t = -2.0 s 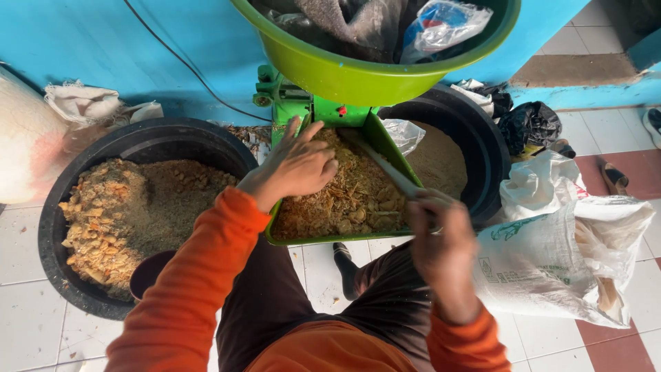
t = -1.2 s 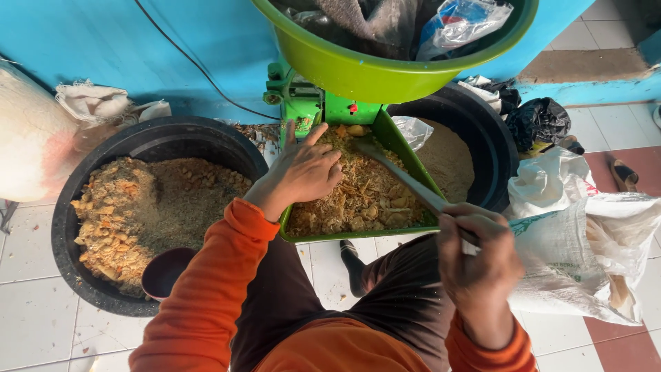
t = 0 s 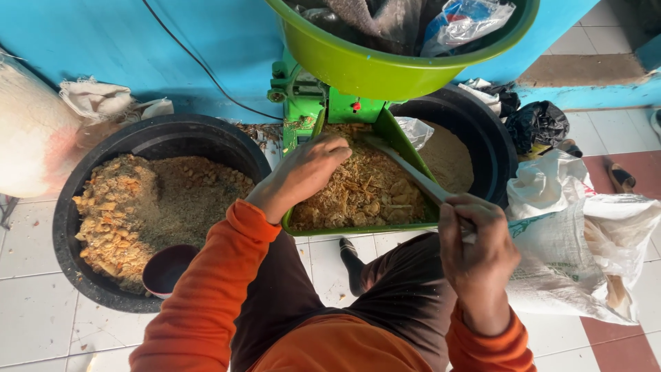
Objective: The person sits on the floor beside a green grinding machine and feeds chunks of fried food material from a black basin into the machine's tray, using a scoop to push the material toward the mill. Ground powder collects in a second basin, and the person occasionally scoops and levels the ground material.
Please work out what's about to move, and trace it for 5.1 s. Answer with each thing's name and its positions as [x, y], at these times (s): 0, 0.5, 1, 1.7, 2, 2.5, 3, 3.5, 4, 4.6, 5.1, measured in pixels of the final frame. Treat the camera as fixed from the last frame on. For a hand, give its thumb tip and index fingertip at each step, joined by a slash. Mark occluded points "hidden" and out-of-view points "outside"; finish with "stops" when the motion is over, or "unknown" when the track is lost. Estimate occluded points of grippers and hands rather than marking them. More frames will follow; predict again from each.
wooden spatula: [415, 174] [381, 170] [375, 169] [450, 188] [423, 178] [405, 173] [399, 169] [427, 190] [381, 169] [405, 171] [434, 187]
left hand: [330, 157]/[346, 152] [342, 165]/[351, 154] [334, 173]/[331, 171] [349, 156]/[332, 163] [348, 152]/[325, 169] [335, 161]/[328, 169] [333, 162]/[335, 163] [332, 150]/[325, 160] [334, 158]/[332, 161] [333, 158]/[341, 154] [335, 139]/[344, 128]
right hand: [443, 201]/[459, 206] [395, 209]/[406, 203] [395, 209]/[407, 206] [510, 220]/[536, 220] [458, 204]/[474, 204] [427, 207]/[441, 209] [416, 199]/[425, 203] [469, 217]/[485, 217] [393, 212]/[407, 209] [424, 205]/[437, 206] [460, 206]/[470, 206]

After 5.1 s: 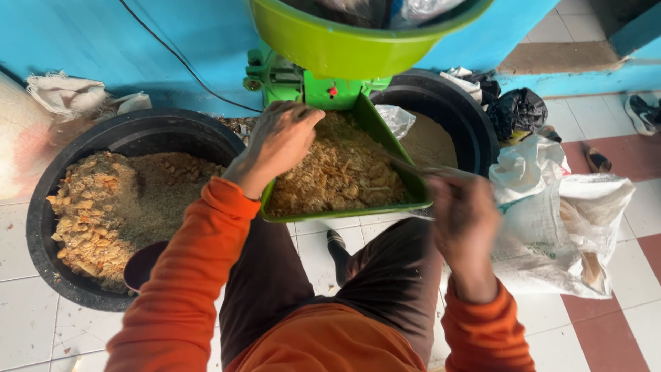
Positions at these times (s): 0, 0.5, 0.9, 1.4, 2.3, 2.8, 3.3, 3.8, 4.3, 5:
wooden spatula: [411, 168] [503, 161] [443, 167] [407, 137] [421, 141] [421, 148] [420, 155] [410, 140] [415, 137] [393, 177]
clear plastic spout sleeve: [397, 120] [397, 120] [397, 114] [386, 115] [386, 123] [389, 123] [378, 123] [391, 124] [385, 126] [377, 120]
left hand: [313, 125]/[321, 114] [398, 124]/[405, 119] [428, 133]/[425, 136] [406, 128]/[402, 128] [403, 126]/[403, 128] [413, 123]/[413, 126] [399, 122]/[398, 123] [413, 124]/[415, 129] [403, 128]/[401, 129] [402, 138]/[398, 140]
right hand: [436, 186]/[446, 185] [585, 207]/[585, 211] [481, 170]/[477, 175] [404, 111]/[401, 116] [440, 137]/[435, 139] [402, 111]/[396, 112] [453, 161]/[450, 162] [420, 132]/[413, 133] [423, 128]/[417, 130] [405, 187]/[407, 187]

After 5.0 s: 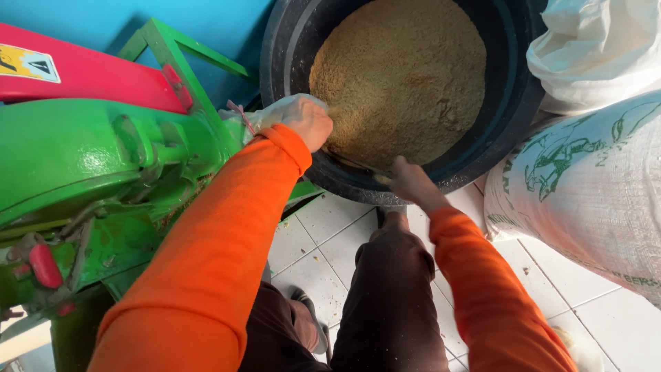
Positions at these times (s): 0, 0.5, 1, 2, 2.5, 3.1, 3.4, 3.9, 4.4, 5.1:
wooden spatula: [359, 165] [380, 129] [358, 164] [401, 139] [360, 275] outside outside outside outside outside
clear plastic spout sleeve: [284, 112] [293, 105] [294, 127] [275, 146] stops
left hand: [331, 116]/[328, 121] [307, 123]/[324, 122] [321, 113]/[323, 113] outside outside outside outside outside outside/[163, 365] [175, 363]/[177, 363]
right hand: [381, 172]/[389, 165] [393, 147]/[394, 140] [365, 179]/[363, 162] [420, 172]/[428, 167] outside outside outside outside outside outside

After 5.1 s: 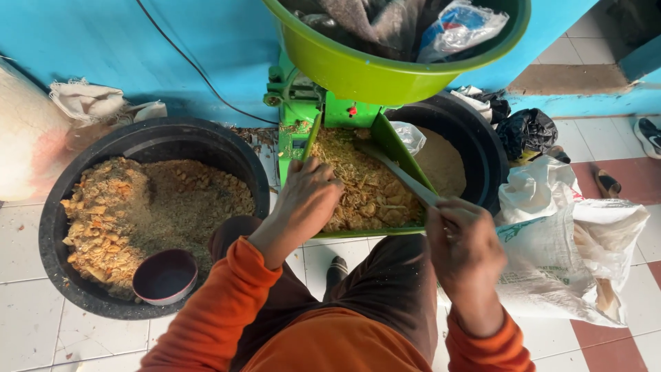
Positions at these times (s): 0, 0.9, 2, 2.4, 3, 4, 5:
wooden spatula: [406, 179] [385, 179] [456, 201] [415, 182] [407, 180] [382, 182] [393, 187]
left hand: [331, 195]/[328, 197] [323, 171]/[322, 168] [331, 156]/[333, 169] [332, 169]/[326, 169] [327, 179]/[325, 174] [323, 180]/[320, 176] [312, 162]/[308, 174]
right hand: [430, 203]/[443, 207] [413, 206]/[429, 205] [501, 232]/[524, 224] [443, 217]/[459, 214] [423, 209]/[439, 212] [398, 212]/[410, 214] [423, 225]/[433, 223]

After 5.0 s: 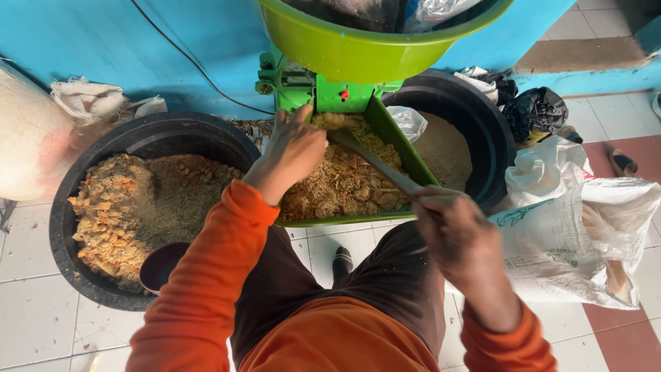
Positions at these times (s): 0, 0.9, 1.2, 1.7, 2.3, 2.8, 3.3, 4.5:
wooden spatula: [384, 167] [380, 161] [387, 157] [373, 149] [362, 153] [380, 153] [365, 148] [382, 162]
left hand: [307, 148]/[304, 161] [322, 156]/[320, 148] [323, 156]/[322, 146] [324, 154]/[320, 148] [322, 154]/[320, 149] [323, 157]/[321, 149] [321, 156]/[319, 151] [322, 154]/[321, 146]
right hand: [416, 205]/[426, 203] [409, 204]/[420, 203] [407, 197]/[415, 195] [381, 183]/[387, 175] [372, 190]/[379, 184] [392, 190]/[398, 183] [379, 185]/[385, 178] [395, 192]/[404, 189]

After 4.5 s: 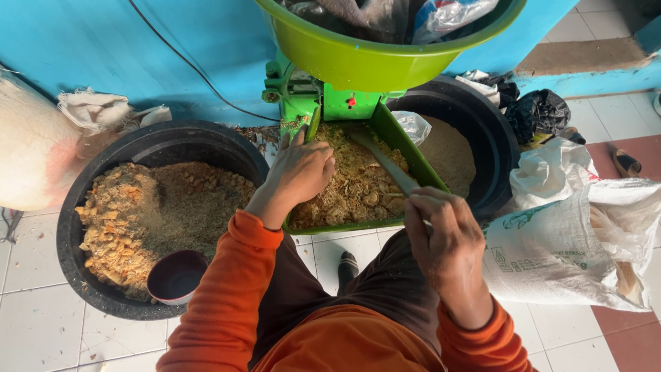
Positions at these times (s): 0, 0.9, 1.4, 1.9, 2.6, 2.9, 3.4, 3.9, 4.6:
wooden spatula: [393, 168] [388, 161] [379, 159] [433, 174] [414, 167] [393, 155] [428, 185] [466, 195] [448, 192]
left hand: [329, 161]/[328, 152] [329, 161]/[329, 152] [329, 162]/[326, 157] [334, 161]/[331, 153] [329, 167]/[318, 173] [322, 152]/[325, 150] [324, 144]/[323, 154] [336, 135]/[337, 139] [313, 155]/[317, 143]
right hand: [406, 198]/[415, 195] [401, 192]/[410, 190] [389, 188]/[392, 183] [478, 207]/[496, 200] [451, 198]/[458, 193] [408, 183]/[416, 179] [458, 225]/[471, 222] [521, 235]/[543, 224] [513, 226]/[530, 221]

